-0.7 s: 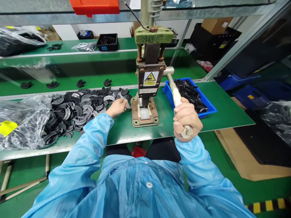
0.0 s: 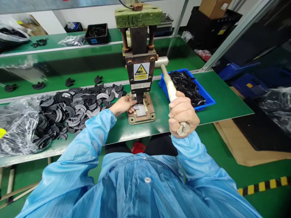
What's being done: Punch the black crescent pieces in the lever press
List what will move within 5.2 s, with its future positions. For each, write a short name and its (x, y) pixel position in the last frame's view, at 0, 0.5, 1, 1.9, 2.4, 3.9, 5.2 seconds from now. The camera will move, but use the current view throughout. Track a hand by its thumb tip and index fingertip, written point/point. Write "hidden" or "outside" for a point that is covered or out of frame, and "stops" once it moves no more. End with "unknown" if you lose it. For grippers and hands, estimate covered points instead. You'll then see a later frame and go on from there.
tape-wrapped press lever: (171, 91) (171, 91) (172, 91) (171, 91) (170, 89) (169, 89) (219, 29)
black crescent piece: (134, 104) (134, 104) (137, 106) (138, 103) (138, 103) (138, 103) (145, 123)
black crescent piece: hidden hidden hidden (122, 97) (122, 104) (132, 103) (131, 126)
left hand: (138, 102)/(133, 103) (139, 101)/(136, 101) (140, 103)/(138, 102) (126, 98)/(119, 94) (124, 99)/(120, 103) (137, 102)/(134, 105) (139, 123)/(132, 128)
right hand: (168, 120)/(172, 121) (167, 119)/(172, 121) (167, 118)/(172, 121) (168, 117)/(172, 120) (167, 118)/(172, 120) (168, 118)/(173, 121) (137, 126)/(138, 124)

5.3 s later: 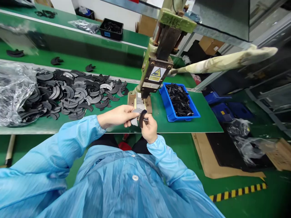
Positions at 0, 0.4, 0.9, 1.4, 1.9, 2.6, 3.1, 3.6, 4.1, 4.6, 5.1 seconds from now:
black crescent piece: (142, 118) (141, 116) (142, 109) (126, 72) (121, 73) stops
black crescent piece: (136, 116) (140, 121) (139, 111) (125, 71) (120, 71) stops
thin black clip strip: hidden hidden hidden hidden hidden hidden hidden hidden hidden (170, 124) (147, 130)
left hand: (143, 115)/(135, 118) (140, 117)/(132, 119) (139, 109)/(135, 112) (123, 71)/(121, 69) (122, 101)/(120, 106) (117, 119)/(115, 125) (117, 120)/(115, 124) (114, 119)/(111, 122) (116, 120)/(114, 123) (118, 121)/(114, 126) (141, 135)/(141, 129)
right hand: (140, 120)/(140, 117) (140, 122)/(139, 121) (146, 119)/(145, 114) (156, 116)/(155, 114) (156, 116)/(154, 114) (155, 116)/(153, 115) (156, 118)/(154, 117) (194, 106)/(193, 106) (191, 106)/(191, 107) (170, 128)/(172, 119) (150, 132)/(153, 121)

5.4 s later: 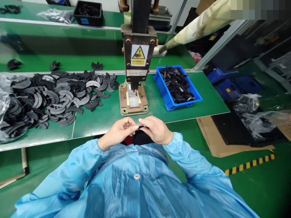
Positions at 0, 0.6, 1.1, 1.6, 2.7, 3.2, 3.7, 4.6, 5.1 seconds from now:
tape-wrapped press lever: (205, 25) (205, 25) (194, 59) (169, 82) stops
thin black clip strip: (138, 126) (131, 93) (133, 94) (132, 94) hidden hidden hidden hidden hidden
black crescent piece: hidden hidden hidden hidden (109, 89) (117, 91) (127, 92) (130, 95) (133, 94)
left hand: (139, 127)/(135, 128) (127, 95)/(127, 94) (130, 96)/(132, 96) (124, 96)/(127, 93) (108, 92)/(110, 89) (118, 94)/(117, 94) (130, 92)/(125, 94) (134, 93)/(131, 92) (120, 87)/(119, 86)
right hand: (142, 129)/(138, 120) (236, 56)/(255, 7) (203, 60)/(196, 74) (165, 109)/(167, 112) stops

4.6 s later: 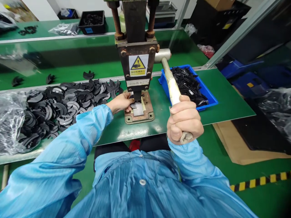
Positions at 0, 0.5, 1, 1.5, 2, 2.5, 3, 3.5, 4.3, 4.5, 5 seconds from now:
tape-wrapped press lever: (174, 93) (173, 90) (174, 92) (174, 91) (174, 91) (173, 91) (173, 91) (173, 91) (208, 22) stops
thin black clip strip: hidden hidden hidden hidden hidden hidden hidden hidden (138, 126) (140, 129) (129, 130)
black crescent piece: (133, 103) (136, 102) (136, 102) (136, 102) (136, 102) (136, 102) (136, 102) (136, 102) (140, 121) (143, 123) (132, 119)
black crescent piece: hidden hidden (116, 91) (117, 90) (129, 100) (129, 99) (130, 100) (131, 101) (128, 122) (131, 125) (129, 127)
left hand: (137, 101)/(134, 100) (122, 95)/(121, 94) (118, 96)/(112, 91) (117, 96)/(113, 95) (129, 103)/(126, 103) (131, 102)/(127, 102) (132, 101)/(127, 102) (133, 101)/(128, 103) (127, 128)/(118, 129) (129, 131)/(121, 132) (122, 129)/(116, 127)
right hand: (171, 127)/(173, 127) (169, 127)/(172, 128) (169, 125)/(173, 127) (168, 126)/(172, 126) (168, 125)/(172, 126) (170, 126)/(172, 127) (171, 127)/(172, 127) (173, 128)/(174, 127) (127, 130)/(130, 124) (128, 131)/(132, 128) (130, 132)/(128, 129)

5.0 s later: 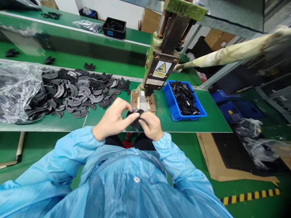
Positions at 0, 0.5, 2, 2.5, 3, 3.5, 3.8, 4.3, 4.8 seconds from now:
black crescent piece: (139, 113) (142, 115) (119, 68) stops
black crescent piece: (135, 120) (138, 121) (119, 67) stops
thin black clip strip: hidden hidden hidden hidden hidden hidden (195, 109) (192, 105) (138, 124)
left hand: (137, 115)/(131, 113) (142, 116)/(132, 121) (131, 105)/(127, 106) (131, 110)/(130, 108) (132, 112)/(129, 113) (133, 114)/(128, 118) (133, 115)/(128, 118) (132, 113)/(129, 116) (138, 126)/(140, 123)

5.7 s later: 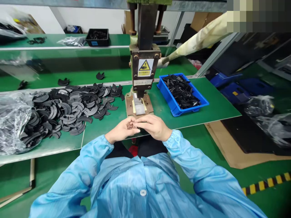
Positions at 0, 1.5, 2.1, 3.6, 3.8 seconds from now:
tape-wrapped press lever: (202, 38) (173, 87) stops
black crescent piece: hidden (112, 106) (119, 100) (136, 103) (139, 102)
left hand: (140, 131)/(138, 125) (109, 110)/(113, 104) (124, 103)/(119, 103) (141, 101)/(136, 101) (127, 101)/(127, 100)
right hand: (143, 127)/(136, 126) (173, 111)/(173, 111) (173, 111)/(173, 112) (174, 111)/(174, 113) (176, 111)/(174, 113)

